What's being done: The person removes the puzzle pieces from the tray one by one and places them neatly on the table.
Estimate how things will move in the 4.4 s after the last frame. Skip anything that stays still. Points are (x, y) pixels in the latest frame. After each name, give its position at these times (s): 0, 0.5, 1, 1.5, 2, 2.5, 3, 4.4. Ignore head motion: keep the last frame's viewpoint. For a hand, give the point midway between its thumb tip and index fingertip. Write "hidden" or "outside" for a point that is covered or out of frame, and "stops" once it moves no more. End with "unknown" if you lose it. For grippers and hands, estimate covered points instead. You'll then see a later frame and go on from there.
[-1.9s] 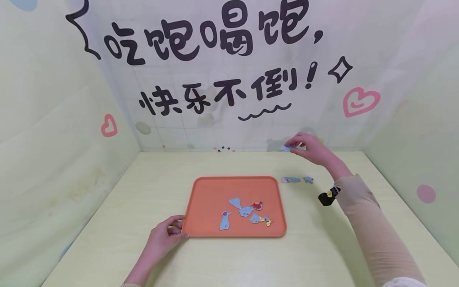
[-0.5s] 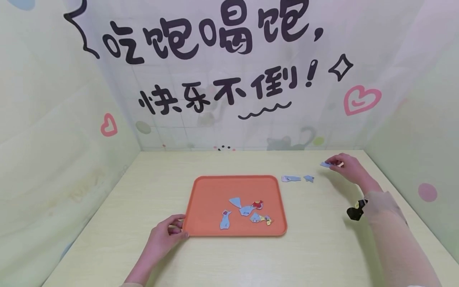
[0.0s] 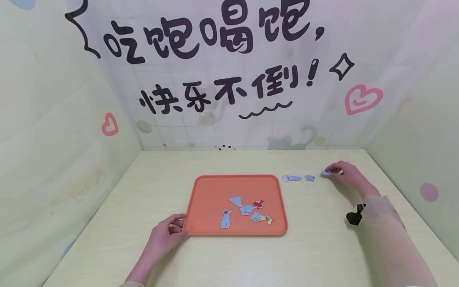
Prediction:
right hand: (319, 173) (317, 177) (317, 178) (317, 178) (317, 178) (315, 168) (307, 155) (238, 172)

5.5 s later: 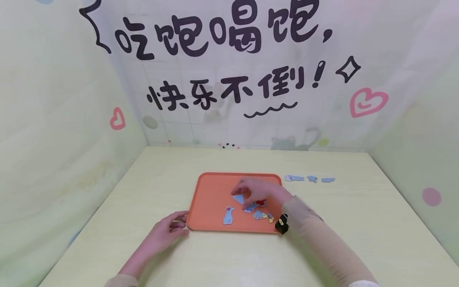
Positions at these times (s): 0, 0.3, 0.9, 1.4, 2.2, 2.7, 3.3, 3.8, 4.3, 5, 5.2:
triangular light blue puzzle piece: (239, 199) (238, 198) (238, 198) (238, 198) (238, 198) (239, 197) (237, 198) (238, 196) (245, 188) (278, 180) (285, 181)
right hand: (230, 201) (230, 200) (230, 200) (231, 198) (232, 197) (232, 198) (231, 199) (232, 197) (238, 188) (271, 178) (278, 180)

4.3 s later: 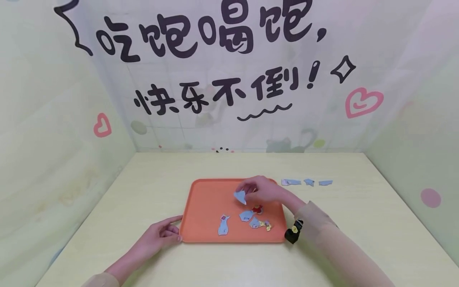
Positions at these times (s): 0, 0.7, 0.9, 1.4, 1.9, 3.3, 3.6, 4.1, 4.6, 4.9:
triangular light blue puzzle piece: (240, 196) (275, 185) (282, 186) (290, 196) (290, 199) stops
left hand: (175, 226) (176, 225) (176, 225) (176, 226) (176, 226) (176, 227) (175, 228) (174, 236) (176, 233) (176, 232)
right hand: (233, 195) (267, 184) (274, 185) (283, 194) (283, 198) (282, 200) (282, 200) (283, 200) (281, 194) (266, 186)

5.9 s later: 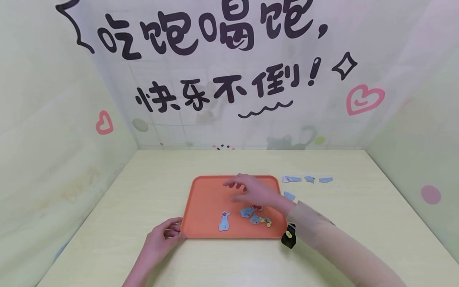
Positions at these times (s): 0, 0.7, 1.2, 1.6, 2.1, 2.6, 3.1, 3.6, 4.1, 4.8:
bottle-shaped blue puzzle piece with a red spot: (224, 222) (224, 222) (224, 222) (224, 222) (225, 222) (225, 221) (223, 223) (224, 220) (226, 209) (245, 190)
right hand: (221, 192) (213, 211) (215, 215) (217, 214) (218, 213) (219, 213) (217, 214) (219, 213) (224, 202) (242, 184)

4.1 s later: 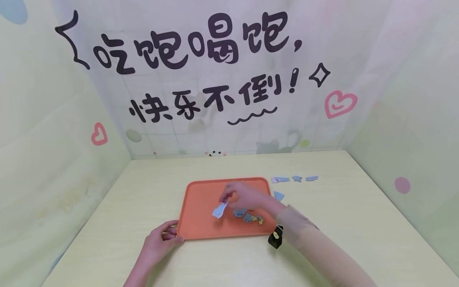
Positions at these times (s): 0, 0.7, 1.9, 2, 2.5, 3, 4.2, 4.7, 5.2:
bottle-shaped blue puzzle piece with a red spot: (220, 210) (237, 190) (290, 171) (293, 172) (299, 177) (298, 181) (295, 193) stops
right hand: (217, 204) (233, 185) (287, 170) (290, 170) (296, 175) (294, 181) (291, 193) stops

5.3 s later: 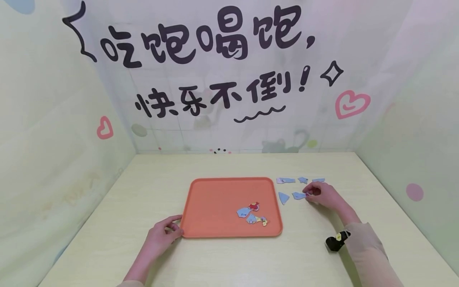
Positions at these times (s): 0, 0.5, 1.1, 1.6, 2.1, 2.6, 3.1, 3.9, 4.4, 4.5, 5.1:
small red patterned puzzle piece: (253, 206) (253, 206) (253, 206) (253, 206) (253, 206) (253, 206) (253, 206) (254, 206) (255, 202) (256, 200) (272, 189)
right hand: (296, 194) (296, 196) (293, 190) (275, 176) (257, 179) (245, 194) (243, 204) (245, 209) (247, 204) (247, 202) (261, 192)

